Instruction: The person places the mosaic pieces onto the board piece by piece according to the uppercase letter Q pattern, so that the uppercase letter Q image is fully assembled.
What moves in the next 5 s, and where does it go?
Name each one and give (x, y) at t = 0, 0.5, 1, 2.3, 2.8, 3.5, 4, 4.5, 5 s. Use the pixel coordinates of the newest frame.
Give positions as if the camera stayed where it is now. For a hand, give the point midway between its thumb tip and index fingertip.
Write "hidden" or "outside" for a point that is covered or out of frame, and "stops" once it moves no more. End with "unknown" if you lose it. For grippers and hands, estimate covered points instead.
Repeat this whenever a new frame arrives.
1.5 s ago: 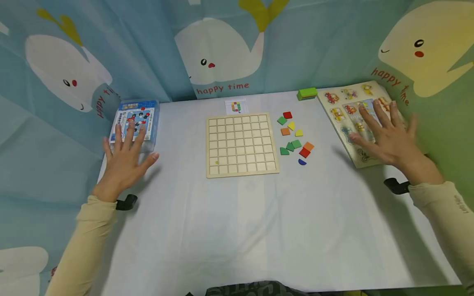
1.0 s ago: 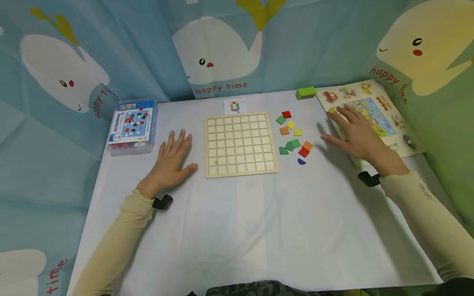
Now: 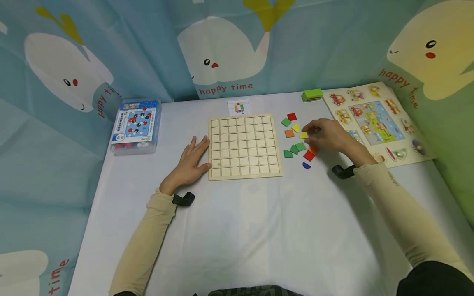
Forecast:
yellow quarter-circle tile: (304, 136) (304, 136) (305, 134) (271, 120) (253, 123) (237, 123) (233, 127) stops
right hand: (314, 136) (314, 136) (316, 135) (282, 119) (264, 122) (248, 123) (244, 127) stops

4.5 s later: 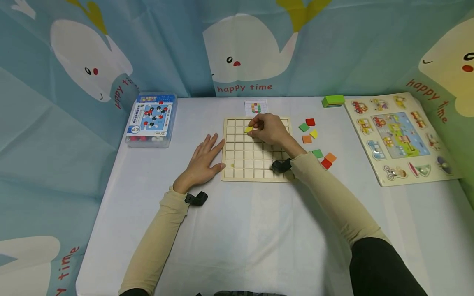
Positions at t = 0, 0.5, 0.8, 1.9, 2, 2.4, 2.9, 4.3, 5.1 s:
red square tile: (310, 122) (310, 122) (310, 122) (310, 122) (310, 122) (310, 122) (309, 123) (315, 118) (294, 120)
right hand: (259, 131) (260, 131) (259, 131) (308, 119) (312, 120) (322, 120) (322, 122) (327, 120) (306, 119)

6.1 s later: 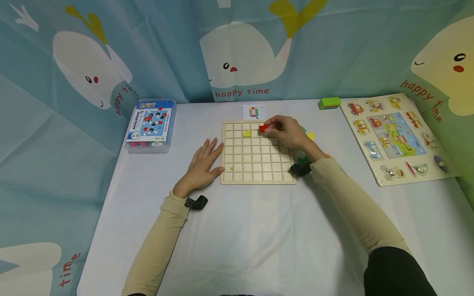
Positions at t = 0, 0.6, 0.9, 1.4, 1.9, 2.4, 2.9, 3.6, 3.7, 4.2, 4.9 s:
right hand: (275, 128) (268, 132) (268, 133) (267, 133) (267, 133) (268, 133) (298, 128) (322, 136) (323, 136) (321, 134) (318, 133)

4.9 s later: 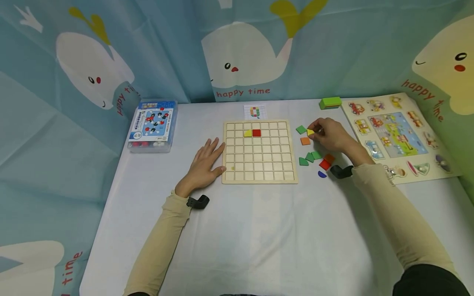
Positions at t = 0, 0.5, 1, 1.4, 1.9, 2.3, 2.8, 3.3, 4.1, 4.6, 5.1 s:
yellow quarter-circle tile: (310, 132) (314, 127) (311, 126) (297, 126) (275, 126) (269, 129) (266, 132) stops
right hand: (319, 133) (324, 129) (319, 125) (305, 125) (284, 126) (278, 128) (275, 132) (275, 133) (284, 127) (310, 127) (314, 129)

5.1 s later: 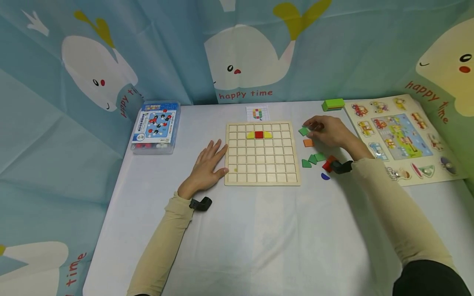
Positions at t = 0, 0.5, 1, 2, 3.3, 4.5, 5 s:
green square tile: (304, 132) (304, 133) (303, 131) (292, 132) (270, 142) stops
right hand: (317, 131) (315, 133) (316, 132) (306, 131) (281, 143) stops

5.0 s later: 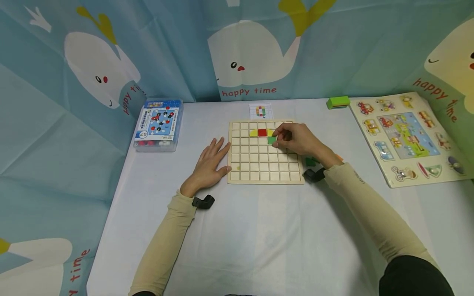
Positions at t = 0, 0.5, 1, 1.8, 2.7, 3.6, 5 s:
green square tile: (324, 156) (324, 156) (324, 156) (323, 156) (324, 152) (318, 141) (278, 145)
right hand: (284, 141) (301, 141) (320, 149) (335, 156) (334, 154) (330, 142) (290, 146)

